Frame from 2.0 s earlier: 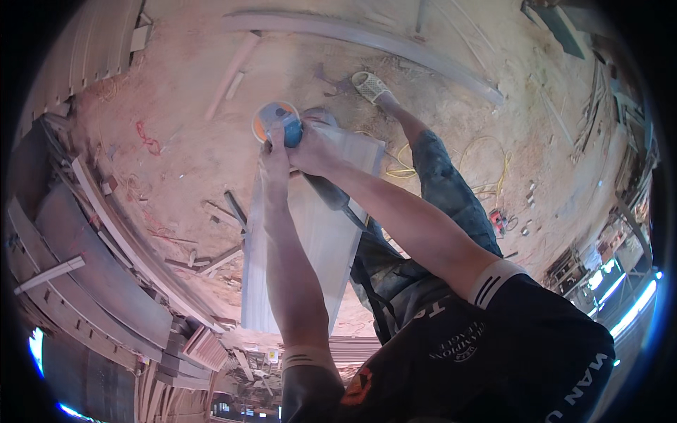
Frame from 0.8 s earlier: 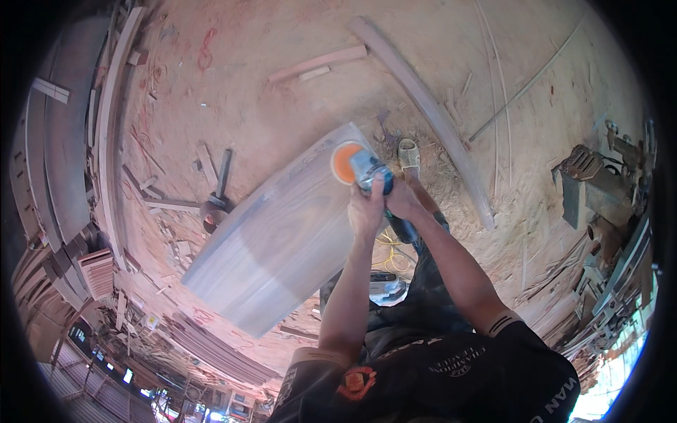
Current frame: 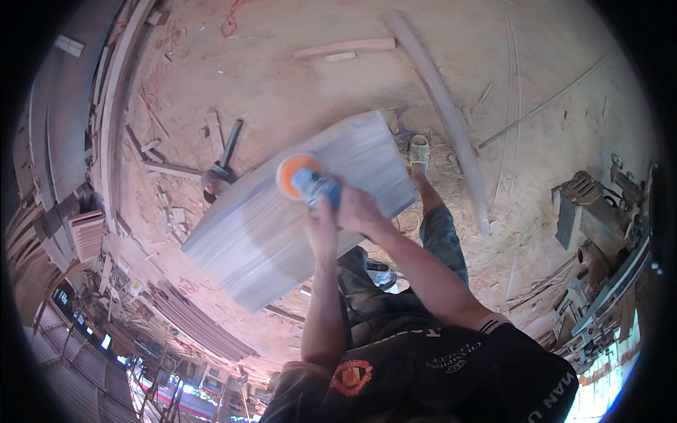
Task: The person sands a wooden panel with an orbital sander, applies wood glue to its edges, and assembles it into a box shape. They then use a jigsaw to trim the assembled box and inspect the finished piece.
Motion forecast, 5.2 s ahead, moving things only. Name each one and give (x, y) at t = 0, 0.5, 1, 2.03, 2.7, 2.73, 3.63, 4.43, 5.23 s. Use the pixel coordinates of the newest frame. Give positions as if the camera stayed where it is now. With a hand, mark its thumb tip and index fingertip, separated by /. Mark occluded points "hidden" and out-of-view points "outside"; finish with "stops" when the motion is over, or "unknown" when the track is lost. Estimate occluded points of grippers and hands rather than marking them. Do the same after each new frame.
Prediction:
blue disc sander with orange pad: (323, 192) (409, 167) (408, 156) (462, 215) (480, 213) (480, 214) (436, 281) (504, 251) (454, 189)
left hand: (320, 198)/(323, 200) (411, 166)/(389, 171) (394, 149)/(380, 163) (369, 164)/(354, 138) (390, 153)/(381, 123) (390, 153)/(382, 123) (256, 254)/(226, 246) (386, 170)/(369, 149) (449, 204)/(439, 196)
right hand: (323, 213)/(334, 178) (392, 175)/(403, 167) (380, 164)/(397, 151) (438, 216)/(440, 214) (469, 212)/(462, 208) (469, 213)/(462, 209) (426, 275)/(428, 262) (492, 254)/(486, 248) (458, 236)/(458, 225)

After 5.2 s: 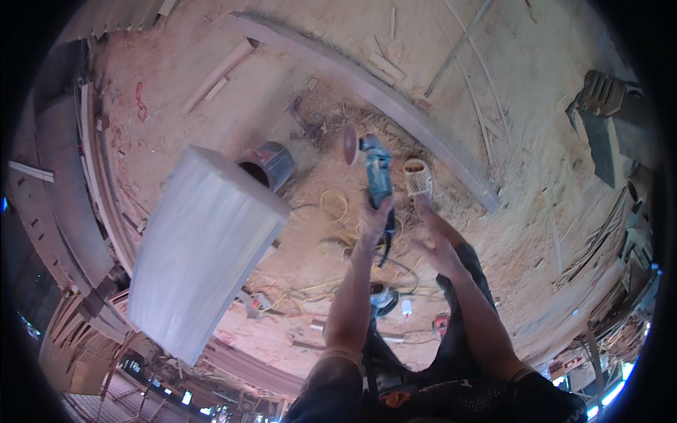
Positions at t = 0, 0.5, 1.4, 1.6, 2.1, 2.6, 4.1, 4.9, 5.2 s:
blue disc sander with orange pad: (378, 174) (355, 149) (346, 154) stops
left hand: (392, 198)/(380, 190) (372, 165)/(348, 159) (363, 258)/(358, 251) (365, 257)/(358, 241) (313, 251)/(313, 240) (364, 220)/(364, 214) (378, 255)/(381, 252) (389, 283)/(391, 274) (375, 292)/(380, 285)
right hand: (408, 245)/(415, 223) (400, 250)/(410, 230) (245, 178)/(234, 175) (255, 183)/(246, 180) (269, 178)/(261, 169) (250, 206)/(248, 181) (274, 187)/(275, 182) (262, 185)/(267, 185) (258, 167)/(263, 169)

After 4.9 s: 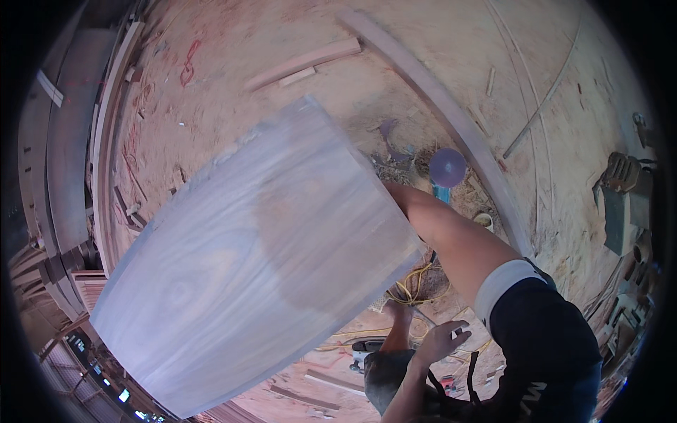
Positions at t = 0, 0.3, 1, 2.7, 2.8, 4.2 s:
left hand: (468, 335)/(465, 327) (466, 343)/(467, 337) (304, 179)/(246, 149) (228, 266)/(179, 209) (226, 264)/(174, 214) (317, 190)/(289, 127)
right hand: (341, 203)/(344, 204) (348, 178)/(352, 183) (453, 215)/(443, 224) (341, 271)/(375, 220) (343, 254)/(379, 205) (343, 224)/(384, 181)

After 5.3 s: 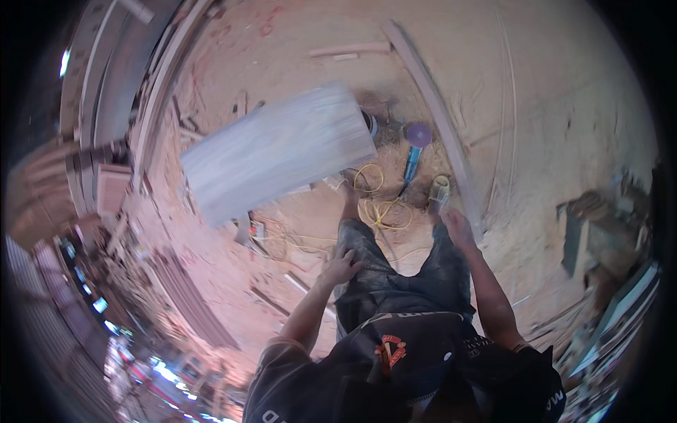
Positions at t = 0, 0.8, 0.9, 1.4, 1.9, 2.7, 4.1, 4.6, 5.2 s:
left hand: (364, 267)/(355, 251) (371, 301)/(363, 291) (368, 297)/(363, 290) (388, 283)/(377, 280) (385, 274)/(374, 273) (283, 182)/(270, 171) (287, 152)/(268, 142) (348, 152)/(329, 136) (385, 282)/(385, 284)
right hand: (441, 215)/(445, 209) (429, 199)/(434, 190) (417, 184)/(419, 175) (390, 134)/(384, 125) (391, 129)/(387, 124) (379, 136)/(379, 133) (320, 164)/(327, 131) (426, 238)/(431, 217) (468, 227)/(473, 228)

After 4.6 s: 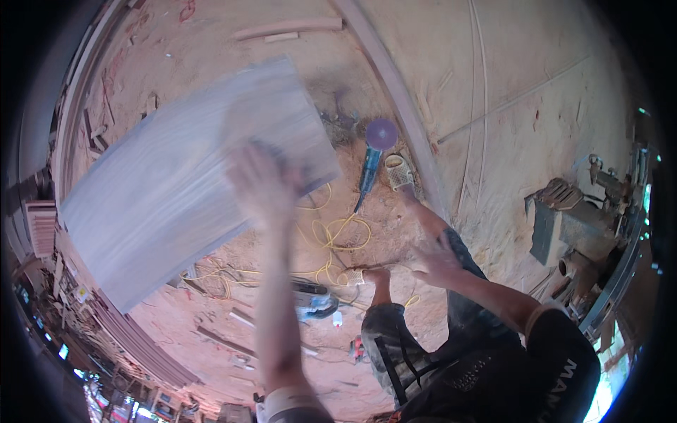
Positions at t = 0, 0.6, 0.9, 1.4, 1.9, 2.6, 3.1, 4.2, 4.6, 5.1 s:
white glue bottle with red nozzle: (337, 318) (337, 318) (337, 318) (338, 323) (350, 313) (331, 204) (317, 202) (324, 198) (330, 195) (336, 189)
left hand: (295, 170)/(265, 148) (351, 313)/(351, 313) (347, 316)/(351, 320) (337, 321)/(340, 324) (356, 316)/(344, 308) (225, 141)/(190, 133) (226, 141)/(191, 130) unknown
right hand: (412, 274)/(413, 245) (454, 247)/(460, 247) (454, 240)/(452, 235) (454, 235)/(459, 235) (364, 316)/(342, 296) (322, 219)/(332, 193) (308, 214)/(322, 197) (313, 209)/(326, 194) (319, 205)/(333, 192) (325, 201)/(339, 187)

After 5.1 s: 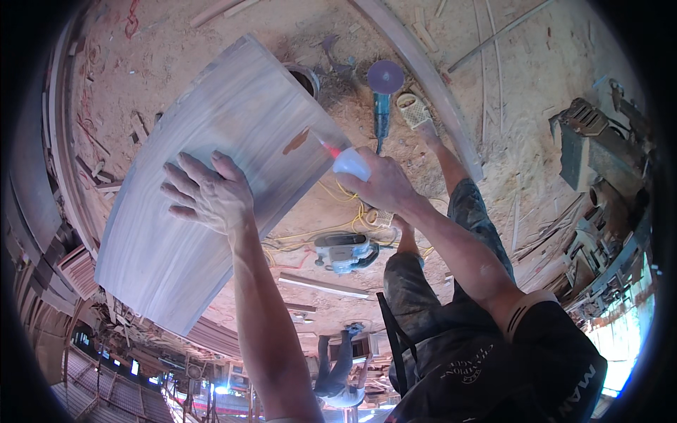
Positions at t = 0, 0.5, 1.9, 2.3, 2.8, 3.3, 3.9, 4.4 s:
white glue bottle with red nozzle: (349, 163) (348, 169) (357, 157) (358, 158) (358, 153) (250, 107) (257, 99) (255, 103)
right hand: (341, 180)/(351, 158) (340, 184)/(351, 162) (347, 173)/(359, 155) (348, 176)/(360, 157) (347, 170)/(359, 146) (245, 127)/(258, 92) (244, 117)/(266, 90) (243, 119)/(263, 94)

